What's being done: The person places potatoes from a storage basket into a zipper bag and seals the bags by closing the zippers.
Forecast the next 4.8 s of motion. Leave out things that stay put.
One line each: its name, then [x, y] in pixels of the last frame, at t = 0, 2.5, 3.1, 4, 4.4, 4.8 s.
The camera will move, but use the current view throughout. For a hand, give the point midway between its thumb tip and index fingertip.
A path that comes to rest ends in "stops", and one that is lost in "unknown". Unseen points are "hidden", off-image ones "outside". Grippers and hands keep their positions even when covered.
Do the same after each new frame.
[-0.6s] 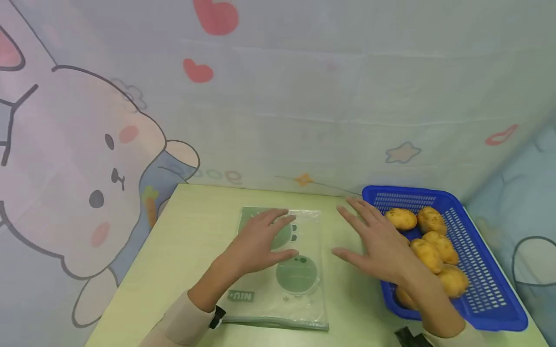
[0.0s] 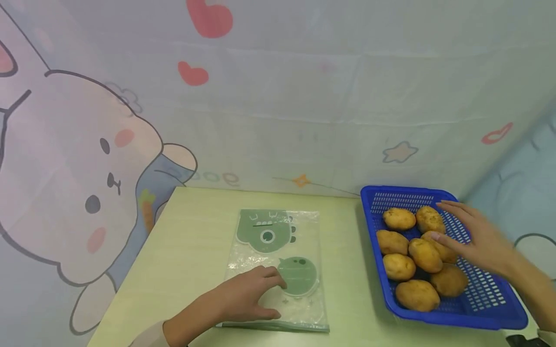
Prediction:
clear zipper bag with green cartoon print: [276, 268] [310, 254] [332, 251] [337, 250] [342, 250] hidden
left hand: [281, 293] [320, 260] [355, 250] [362, 246] [360, 243] unknown
right hand: [422, 216] [458, 234] [460, 232] [383, 240] [381, 243] unknown

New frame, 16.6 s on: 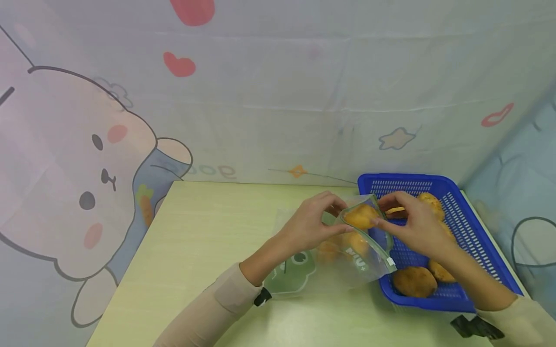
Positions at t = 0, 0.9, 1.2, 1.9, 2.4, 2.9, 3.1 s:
large oblong brownish potato: [414, 281] [414, 281] [416, 282] [410, 227] [375, 228] [372, 231] hidden
right hand: [369, 210] [398, 253] [401, 272] [401, 223] [368, 226] [365, 227] unknown

